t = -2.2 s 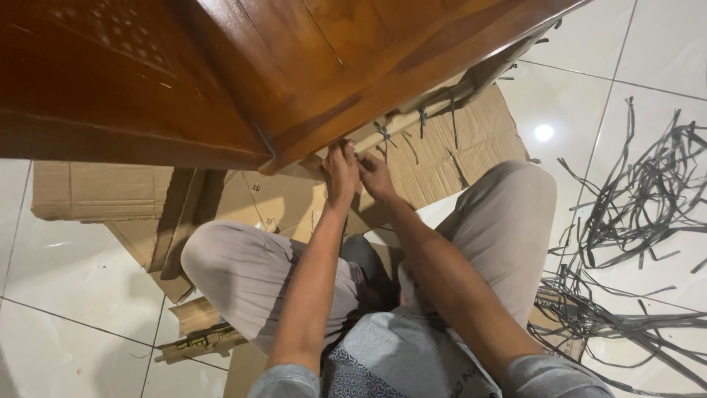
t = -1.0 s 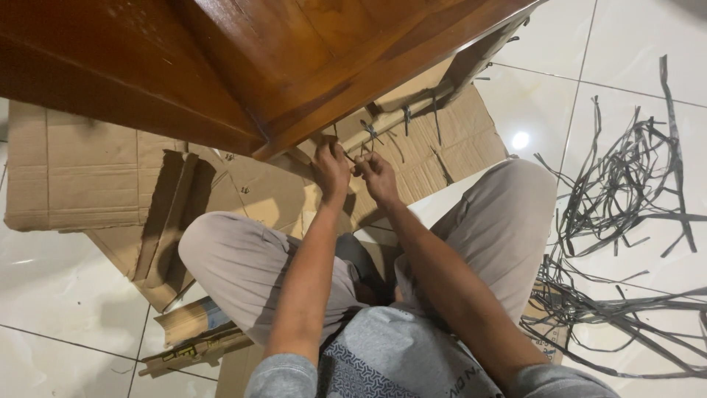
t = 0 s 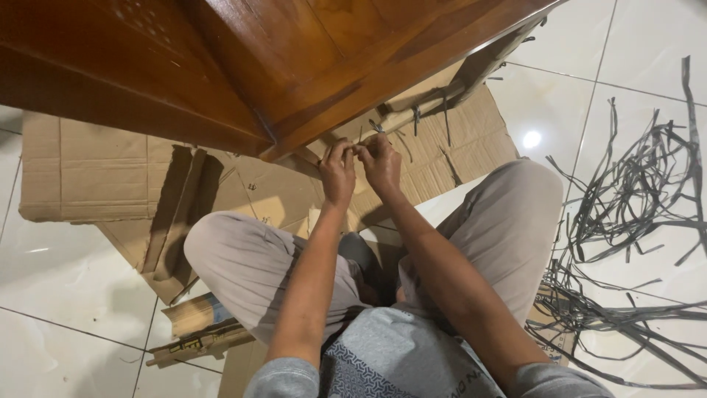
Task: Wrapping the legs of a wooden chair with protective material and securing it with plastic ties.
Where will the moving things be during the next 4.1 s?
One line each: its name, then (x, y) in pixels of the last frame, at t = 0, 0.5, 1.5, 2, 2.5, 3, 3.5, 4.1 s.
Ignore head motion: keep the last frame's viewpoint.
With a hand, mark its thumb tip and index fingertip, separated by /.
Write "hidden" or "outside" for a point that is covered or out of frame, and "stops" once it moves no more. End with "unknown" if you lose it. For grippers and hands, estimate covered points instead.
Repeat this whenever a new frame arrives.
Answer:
left hand: (350, 151)/(353, 145) (348, 148)/(350, 144) (338, 145)/(340, 148) (337, 142)/(336, 142) (341, 148)/(345, 153) (338, 148)/(343, 142) stops
right hand: (357, 148)/(364, 147) (358, 155)/(354, 152) (353, 154)/(355, 157) (360, 157)/(363, 162) (353, 150)/(353, 147) stops

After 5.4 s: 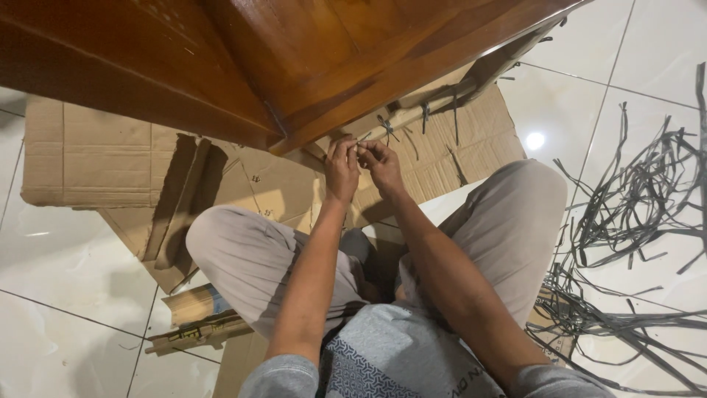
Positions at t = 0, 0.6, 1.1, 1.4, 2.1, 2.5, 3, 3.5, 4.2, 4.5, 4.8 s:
short dark plastic tie: (359, 147) (358, 147) (357, 152) (351, 147) (385, 155) stops
wavy dark plastic tie: hidden hidden hidden hidden hidden (543, 239) (566, 245) (528, 211) (472, 196) (437, 186) (409, 188)
left hand: (353, 148)/(357, 144) (348, 143)/(352, 139) (354, 138)/(351, 135) (357, 142)/(347, 131) (412, 186)/(411, 186) (448, 201)/(447, 202) (476, 223)/(474, 222) (491, 216)/(491, 202) (458, 181)/(460, 189) (421, 171)/(422, 175) (388, 174)/(389, 176)
right hand: (360, 150)/(358, 146) (365, 157)/(365, 157) (365, 171)/(367, 172) (371, 182)/(373, 180) (400, 206)/(403, 201) (440, 221)/(442, 216) (537, 249)/(541, 244) (516, 210)/(511, 209) (475, 187)/(464, 190) (438, 188)/(438, 194) (418, 188)/(421, 195)

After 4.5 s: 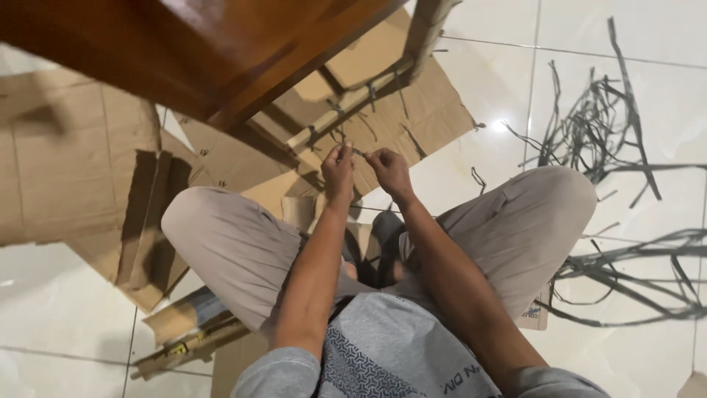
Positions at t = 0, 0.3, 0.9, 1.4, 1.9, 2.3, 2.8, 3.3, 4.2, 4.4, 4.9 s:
varnished wooden chair: (237, 50) (237, 50) (237, 50) (237, 50) (290, 34) (284, 22) (259, 20) (233, 21) (218, 40) stops
curled cardboard sleeve: (296, 212) (296, 212) (296, 212) (296, 212) (296, 212) (296, 212) (296, 212) (301, 205) (308, 194) (295, 186) (285, 126)
wavy dark plastic tie: (359, 153) (335, 160) (313, 179) (300, 180) (256, 216) (256, 216) (256, 216) (256, 216) (359, 169) (356, 168) (342, 206)
left hand: (350, 144)/(353, 149) (320, 152)/(324, 154) (281, 191)/(277, 183) (235, 172)/(227, 170) (152, 119)/(104, 92) (186, 57)/(130, 32) (198, 41)/(154, 31) (219, 55)/(190, 49) (315, 203)/(295, 184) (305, 187)/(294, 180) (306, 117)/(290, 108)
right hand: (367, 157)/(371, 164) (350, 161)/(356, 168) (330, 173)/(338, 177) (316, 165)/(322, 154) (302, 56)/(363, 12) (319, 0)/outside outside outside (346, 158)/(350, 151) (343, 162)/(346, 155) (312, 170)/(304, 149)

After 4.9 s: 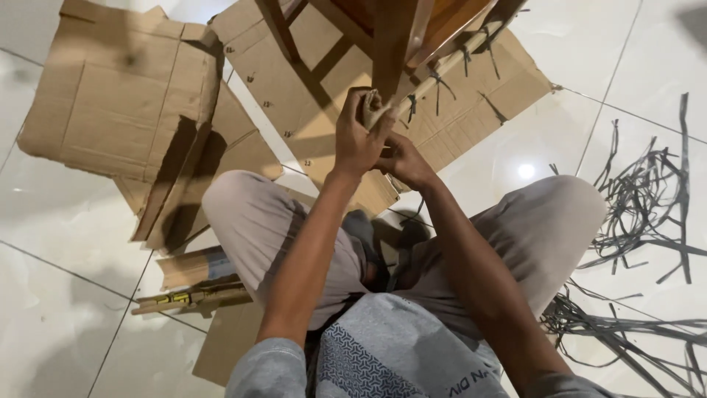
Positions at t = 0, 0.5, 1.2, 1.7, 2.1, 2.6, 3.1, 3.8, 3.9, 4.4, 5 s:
curled cardboard sleeve: (374, 111) (381, 109) (372, 108) (368, 112) (362, 115) (368, 131) stops
wavy dark plastic tie: (420, 199) (423, 215) (423, 215) (428, 192) (432, 178) (435, 165) (449, 205) (573, 300) stops
long dark plastic strip: hidden hidden hidden hidden hidden hidden hidden (557, 215) (549, 234) (515, 231) (507, 211)
tangled bunch of dark plastic ties: (638, 205) (638, 205) (638, 205) (638, 205) (638, 205) (638, 205) (638, 205) (638, 205) (638, 205) (638, 205) (664, 228)
left hand: (395, 108)/(379, 96) (393, 109)/(356, 86) (394, 114)/(373, 90) (393, 115)/(364, 89) (385, 130)/(332, 114) (385, 179)/(389, 181) (426, 235)/(417, 219) (453, 265)/(452, 256) (453, 260)/(452, 250) (450, 258)/(449, 250) (437, 244)/(439, 237)
right hand: (368, 163)/(365, 141) (384, 124)/(395, 108) (376, 127)/(383, 111) (368, 135)/(378, 116) (370, 143)/(389, 116) (400, 187)/(411, 172) (439, 235)/(448, 229) (516, 255)/(547, 258) (510, 258)/(540, 261) (471, 281)/(468, 278) (527, 237)/(554, 226)

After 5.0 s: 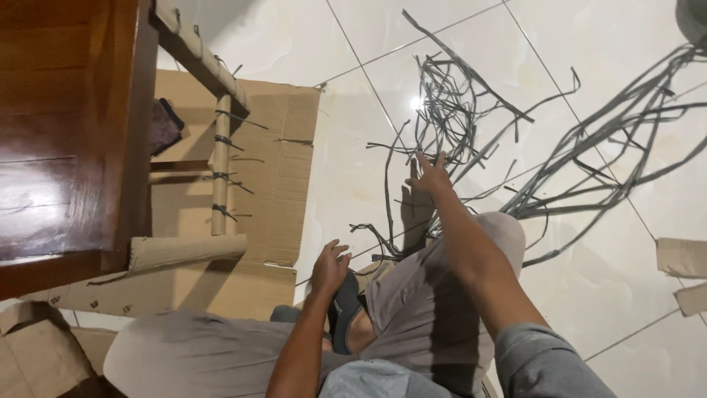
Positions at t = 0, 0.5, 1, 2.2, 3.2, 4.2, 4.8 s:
curled cardboard sleeve: (186, 251) (186, 251) (186, 251) (186, 251) (186, 251) (169, 253) (170, 254)
thin dark plastic tie: hidden hidden (386, 169) (281, 225) (196, 224) (211, 229) (205, 229)
tangled bunch of dark plastic ties: (445, 111) (427, 137) (401, 136) stops
left hand: (349, 255)/(347, 248) (348, 255)/(347, 248) (344, 255)/(343, 249) (276, 241)/(283, 237) (180, 247)/(125, 269) (186, 230)/(160, 218) (131, 240)/(137, 235)
right hand: (408, 181)/(418, 153) (390, 217)/(399, 208) (384, 178)/(382, 159) (309, 264)/(313, 260) (171, 218)/(171, 211) (149, 264)/(160, 242) (157, 257)/(172, 232)

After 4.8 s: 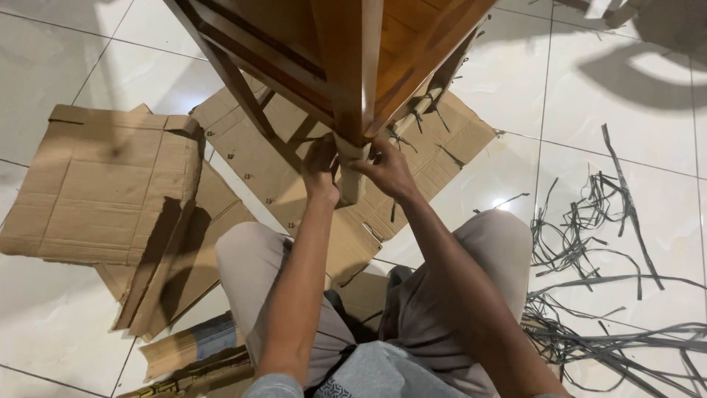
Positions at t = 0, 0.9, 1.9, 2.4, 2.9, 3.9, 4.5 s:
thin dark plastic tie: (381, 171) (360, 160) (351, 160) (352, 163) stops
left hand: (327, 138)/(328, 138) (353, 162)/(350, 160) (361, 172)/(360, 172) (350, 166)/(352, 167) (349, 174)/(348, 172) (348, 169)/(350, 171) (351, 165)/(353, 167)
right hand: (348, 163)/(366, 155) (374, 156)/(369, 155) (358, 158)/(359, 159) (356, 161)/(359, 161) (358, 164)/(361, 166) (363, 174)/(361, 171) (361, 171)/(361, 169)

